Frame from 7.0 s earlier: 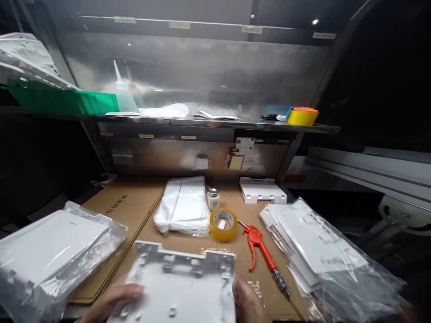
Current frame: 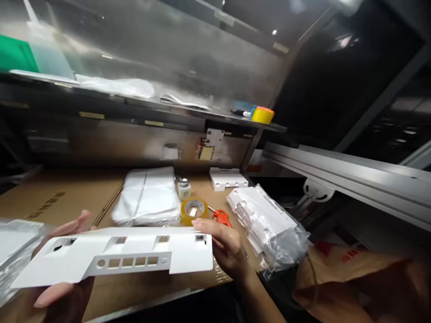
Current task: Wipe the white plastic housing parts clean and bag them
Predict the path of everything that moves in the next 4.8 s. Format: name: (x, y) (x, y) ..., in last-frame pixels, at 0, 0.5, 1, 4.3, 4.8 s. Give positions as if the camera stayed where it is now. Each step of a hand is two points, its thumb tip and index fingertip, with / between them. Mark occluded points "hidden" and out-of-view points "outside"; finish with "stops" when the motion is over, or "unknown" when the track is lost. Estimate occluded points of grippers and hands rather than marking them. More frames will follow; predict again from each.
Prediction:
white plastic router housing: (121, 254) (118, 267) (131, 261) hidden (114, 270)
right hand: (205, 241)/(196, 228) (199, 246)/(193, 236) (200, 247)/(196, 235) (205, 217)/(208, 210) (203, 214)/(206, 210)

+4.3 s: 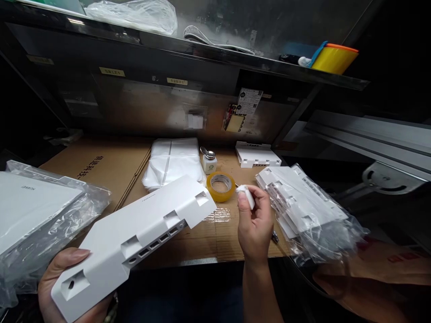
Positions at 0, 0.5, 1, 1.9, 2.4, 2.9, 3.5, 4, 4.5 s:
white plastic router housing: hidden (148, 231) (159, 222) (161, 223) (159, 221) (161, 230) (165, 224) (171, 216) (176, 213)
small white wiping cloth: (246, 196) (242, 195) (224, 213) (128, 269) (113, 296) (236, 205) (246, 200) (233, 204) (210, 227)
right hand: (241, 196)/(244, 188) (237, 192)/(239, 187) (230, 209)/(222, 200) (136, 277)/(126, 266) (124, 300)/(112, 292) (238, 202)/(231, 200) (245, 202)/(244, 196) (231, 210)/(229, 198) (209, 232)/(206, 221)

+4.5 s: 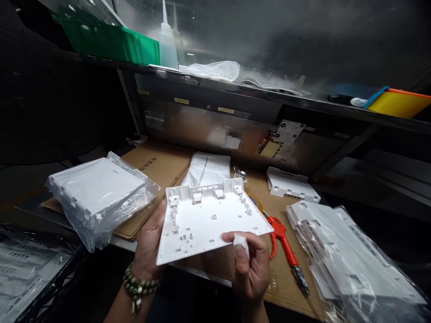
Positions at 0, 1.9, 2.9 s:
white plastic router housing: (210, 221) (177, 239) (202, 228)
small white wiping cloth: (240, 243) (253, 209) (215, 200)
left hand: (167, 201)/(185, 194) (146, 228)/(146, 208) (202, 226)/(191, 202)
right hand: (239, 248)/(238, 237) (255, 213)/(252, 204) (223, 212)/(219, 203)

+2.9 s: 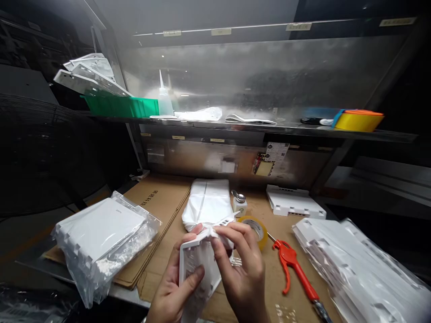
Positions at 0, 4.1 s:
white plastic router housing: (201, 265) (152, 320)
left hand: (201, 262)/(190, 236) (111, 310)/(128, 296)
right hand: (219, 245)/(213, 236) (283, 250)/(284, 243)

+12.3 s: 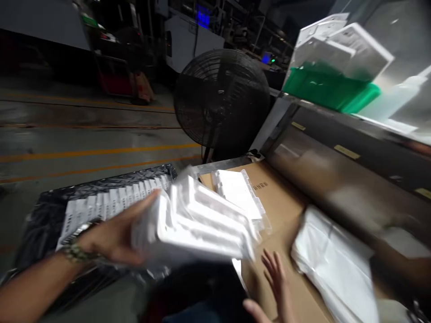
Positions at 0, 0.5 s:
stack of bagged white housings: (195, 229) (98, 244)
left hand: (145, 254)/(160, 202) (116, 224)/(102, 231)

